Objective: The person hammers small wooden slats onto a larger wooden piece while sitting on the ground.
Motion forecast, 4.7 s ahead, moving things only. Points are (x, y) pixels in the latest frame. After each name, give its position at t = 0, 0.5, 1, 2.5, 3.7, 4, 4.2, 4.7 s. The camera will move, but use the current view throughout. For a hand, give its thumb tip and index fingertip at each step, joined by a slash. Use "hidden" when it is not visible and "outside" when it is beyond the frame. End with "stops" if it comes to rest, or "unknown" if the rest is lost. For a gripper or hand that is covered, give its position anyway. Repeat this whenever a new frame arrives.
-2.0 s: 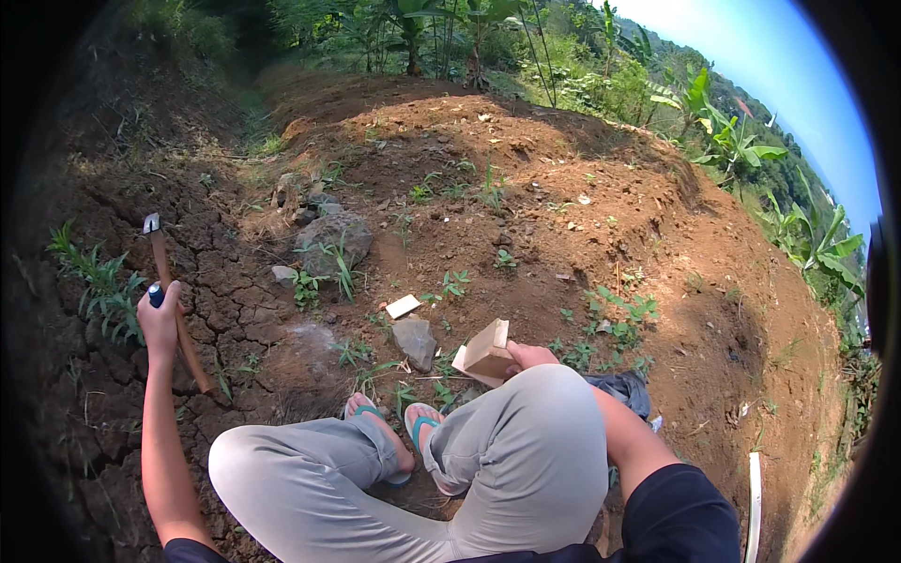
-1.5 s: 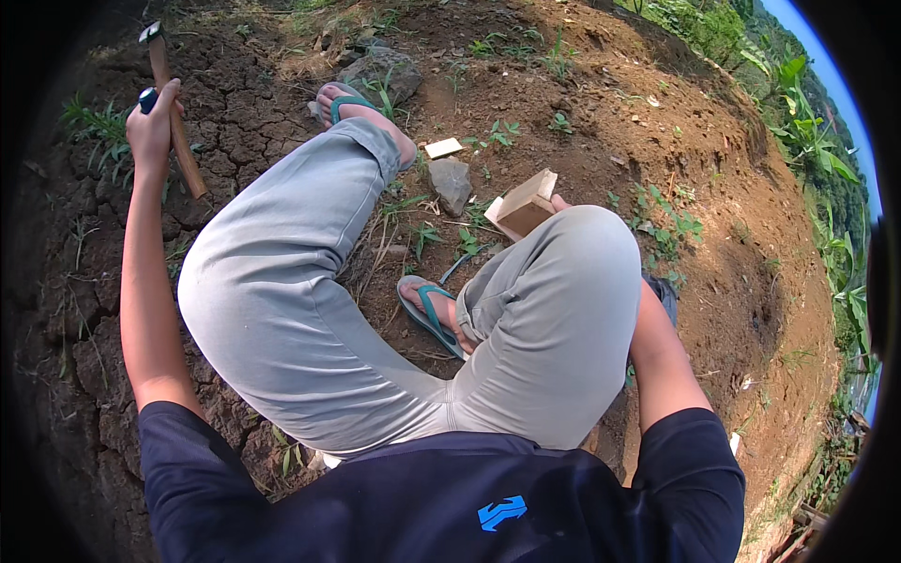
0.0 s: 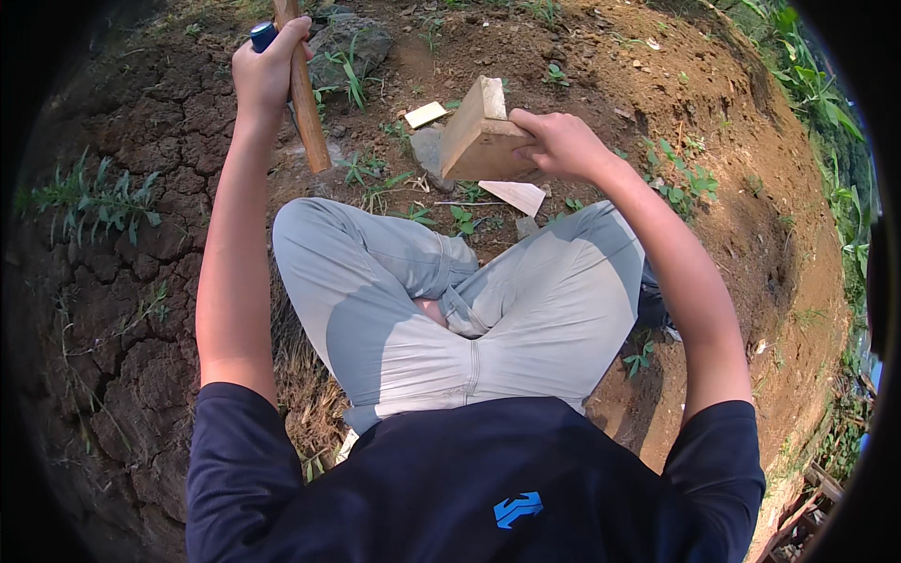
claw hammer with wooden handle: (297, 63) (357, 89) (367, 99) (388, 141) (401, 151) (363, 153) (332, 153) (366, 131)
blue-handled chisel: (266, 49) (329, 76) (344, 94) (365, 134) (374, 143) (333, 155) (304, 155) (329, 125)
L-shaped wooden piece: (486, 138) (464, 196) (458, 225) (474, 218) (474, 218) (445, 217) (443, 224) (444, 226)
left hand: (303, 23)/(306, 40) (367, 55)/(366, 72) (381, 75)/(377, 87) (401, 118)/(400, 129) (414, 123)/(414, 137) (371, 124)/(374, 138) (339, 119)/(345, 132) (371, 84)/(375, 99)
right hand: (525, 153)/(518, 128) (477, 216)/(475, 195) (461, 248)/(453, 238) (591, 320)/(630, 302) (524, 239)/(535, 189) (466, 228)/(457, 215) (464, 230)/(459, 227) (464, 229)/(460, 228)

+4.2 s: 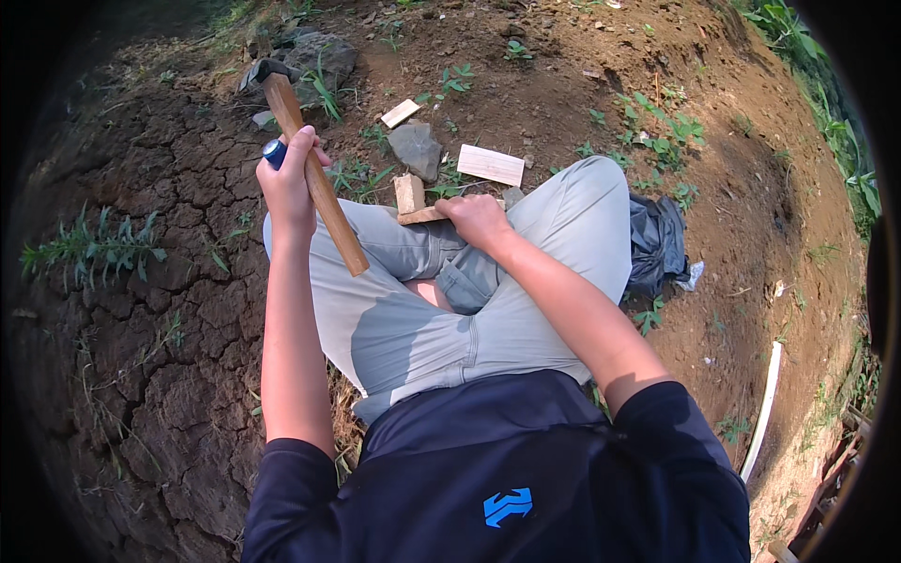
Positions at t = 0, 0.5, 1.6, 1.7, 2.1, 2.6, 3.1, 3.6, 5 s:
claw hammer with wooden handle: (306, 159) (329, 133) (353, 94) (353, 101) (286, 128) (251, 152) (262, 156) (253, 171) (338, 157)
blue-handled chisel: (280, 166) (295, 134) (319, 88) (318, 92) (256, 125) (218, 155) (226, 159) (214, 176) (314, 154)
L-shaped wooden piece: (428, 210) (431, 212) (447, 219) (441, 211) (444, 145) (438, 172) (436, 184) (436, 205) (436, 221)
left hand: (305, 128)/(314, 139) (324, 91)/(332, 103) (352, 54)/(356, 69) (351, 58)/(355, 72) (279, 88)/(288, 99) (239, 109)/(250, 116) (249, 115)/(260, 122) (230, 132)/(244, 136) (336, 127)/(343, 136)
right hand: (453, 214)/(447, 211) (453, 213)/(449, 212) (477, 226)/(460, 218) (481, 218)/(462, 205) (496, 159)/(477, 133) (471, 185)/(459, 155) (471, 194)/(454, 169) (478, 204)/(453, 188) (455, 233)/(441, 212)

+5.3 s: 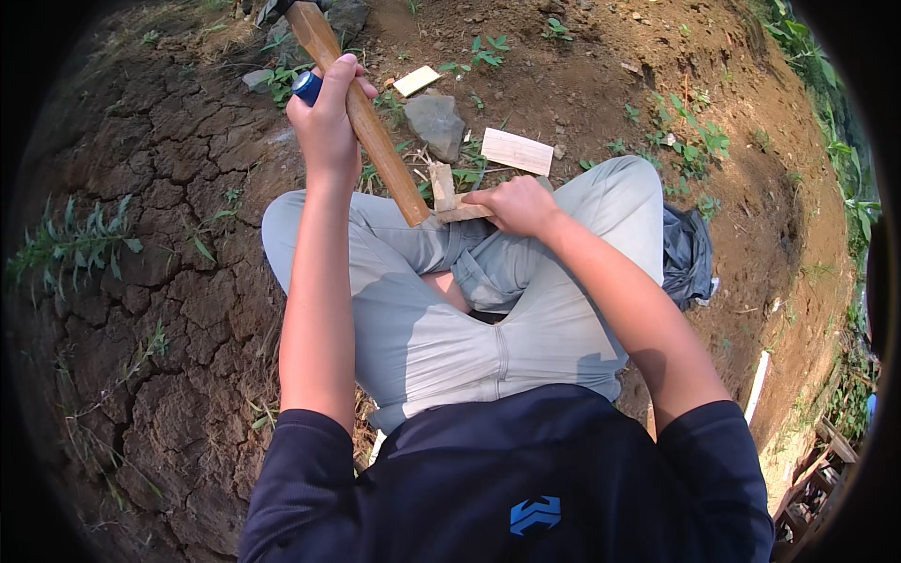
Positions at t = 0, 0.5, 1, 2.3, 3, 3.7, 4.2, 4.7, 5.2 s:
claw hammer with wooden handle: (355, 106) (428, 108) (578, 101) (340, 66) (328, 75) (512, 62) (538, 105) stops
blue-handled chisel: (313, 103) (406, 124) (400, 113) (309, 91) (298, 100) (433, 73) (411, 99) stops
L-shaped wooden piece: (462, 208) (480, 198) stops
small gray stone: (543, 183) (543, 183) (543, 183) hidden (484, 105) (472, 94) (463, 86) stops
left hand: (346, 59)/(357, 69) (446, 91)/(442, 105) (449, 90)/(444, 99) (324, 34)/(333, 52) (314, 40)/(322, 56) (474, 37)/(456, 65) (430, 57)/(420, 82) (426, 50)/(419, 79) (426, 50)/(421, 76)
right hand: (495, 212)/(471, 202) (469, 176)/(457, 121) (587, 141)/(582, 127) (534, 188)/(566, 156) (501, 90)/(534, 80) (512, 99)/(512, 66) (542, 145)/(536, 117) (540, 143)/(539, 119) (535, 130)/(531, 116)

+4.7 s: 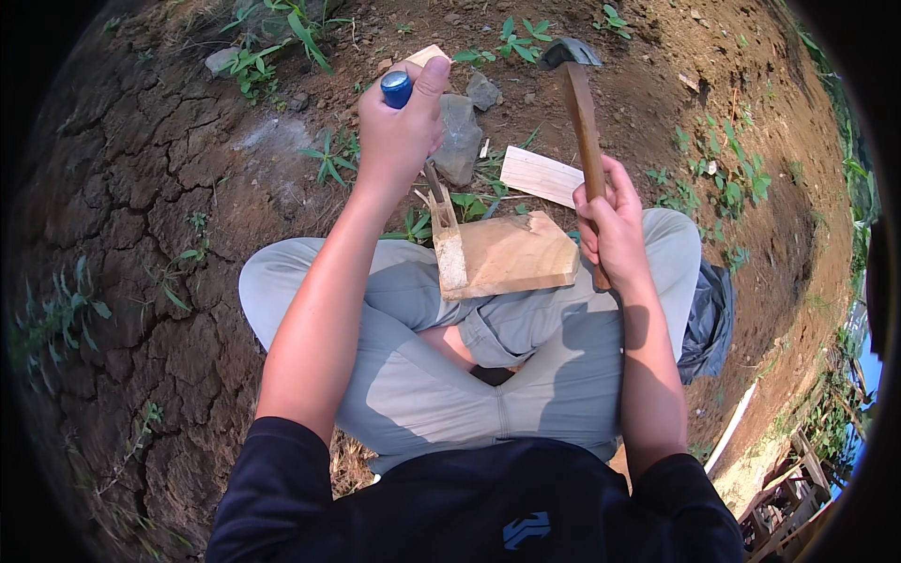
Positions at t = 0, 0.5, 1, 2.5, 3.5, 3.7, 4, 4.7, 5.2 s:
claw hammer with wooden handle: (588, 149) (584, 151) (640, 85) (684, 169) (578, 99) (545, 152) (575, 191) (623, 194) (686, 201)
blue-handled chisel: (412, 132) (414, 123) (431, 139) (430, 130) (432, 143) (439, 151) (431, 162) (466, 173) (472, 181)
left hand: (439, 56)/(425, 101) (438, 54)/(428, 95) (480, 88)/(462, 126) (468, 73)/(454, 101) (481, 96)/(470, 129) (489, 105)/(482, 132) (488, 119)/(471, 149) (527, 156)/(498, 168) (533, 180)/(503, 184)
right hand: (585, 202)/(586, 159) (583, 188)/(578, 158) (672, 148)/(661, 114) (667, 224)/(674, 185) (585, 172)/(588, 91) (576, 216)/(576, 136) (592, 248)/(601, 166) (619, 270)/(644, 188) (642, 278)/(675, 196)

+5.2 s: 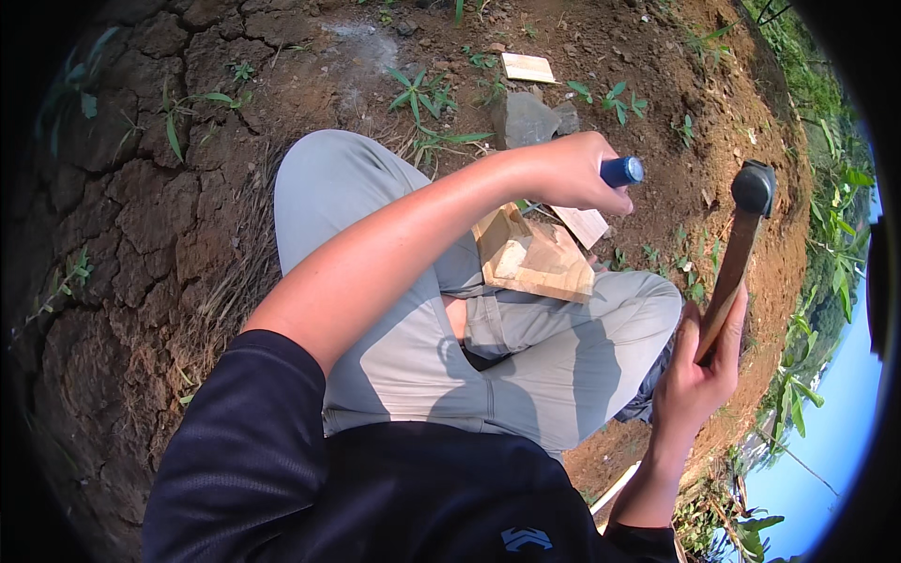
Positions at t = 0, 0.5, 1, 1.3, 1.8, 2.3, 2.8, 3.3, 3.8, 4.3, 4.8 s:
claw hammer with wooden handle: (728, 274) (692, 280) (693, 259) (692, 246) (707, 218) (690, 240) (650, 236) (708, 235) (685, 205) (687, 220) (679, 232)
blue-handled chisel: (580, 189) (572, 206) (558, 136) (561, 142) (561, 145) (570, 158) (565, 184) (562, 151) (565, 157) (571, 170) (563, 176)
left hand: (629, 214)/(601, 204) (613, 225)/(584, 213) (611, 132)/(578, 146) (610, 136)/(583, 153) (614, 145)/(592, 151) (623, 163)/(599, 171) (618, 195)/(591, 193) (614, 149)/(586, 160) (614, 156)/(587, 166) (617, 173)/(586, 176) (613, 179)/(586, 179)
right hand: (680, 311)/(724, 269) (658, 327)/(701, 278) (666, 308)/(704, 264) (670, 297)/(706, 249) (684, 276)/(720, 208) (671, 300)/(709, 237) (657, 308)/(683, 242) (687, 298)/(726, 241) (683, 273)/(707, 198) (675, 283)/(708, 221) (664, 296)/(702, 233)

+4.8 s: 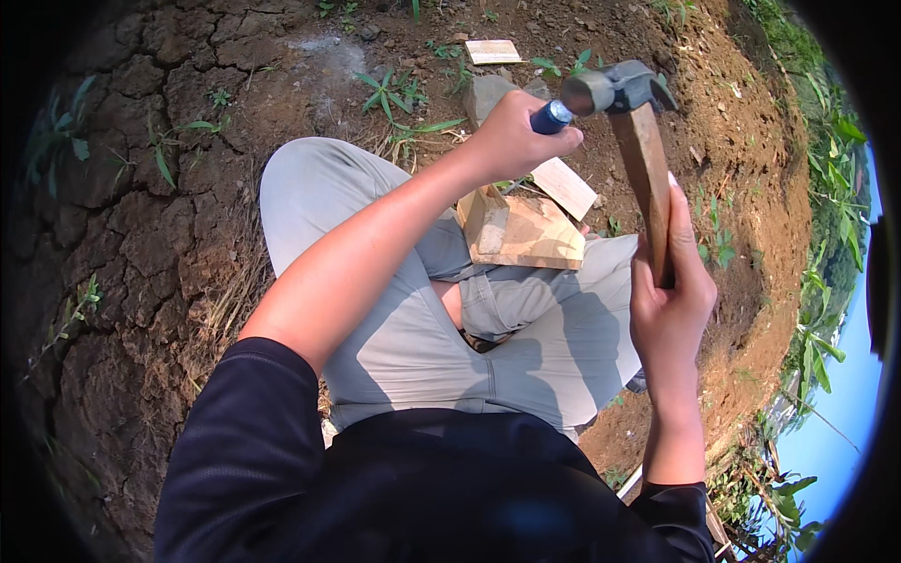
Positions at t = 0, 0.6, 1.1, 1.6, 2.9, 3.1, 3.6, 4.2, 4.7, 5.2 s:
claw hammer with wooden handle: (649, 177) (604, 196) (654, 175) (653, 179) (610, 172) (614, 154) (603, 160) (606, 156) (616, 150) (611, 144)
blue-handled chisel: (528, 146) (512, 136) (498, 128) (503, 107) (488, 126) (488, 125) (488, 122) (487, 118) (495, 121) (497, 117)
left hand: (578, 140)/(553, 145) (573, 147)/(556, 149) (542, 121)/(511, 140) (534, 83)/(500, 98) (511, 105)/(512, 98) (502, 104)/(503, 94) (507, 114)/(505, 105) (516, 111)/(514, 100) (524, 117)/(522, 113) (528, 108)/(525, 107)
right hand: (648, 248)/(672, 174) (625, 267)/(642, 191) (645, 255)/(696, 179) (651, 249)/(679, 180) (616, 228)/(619, 148) (618, 228)/(640, 141) (614, 240)/(628, 155) (614, 226)/(619, 135) (623, 209)/(630, 123) (624, 198)/(623, 119)

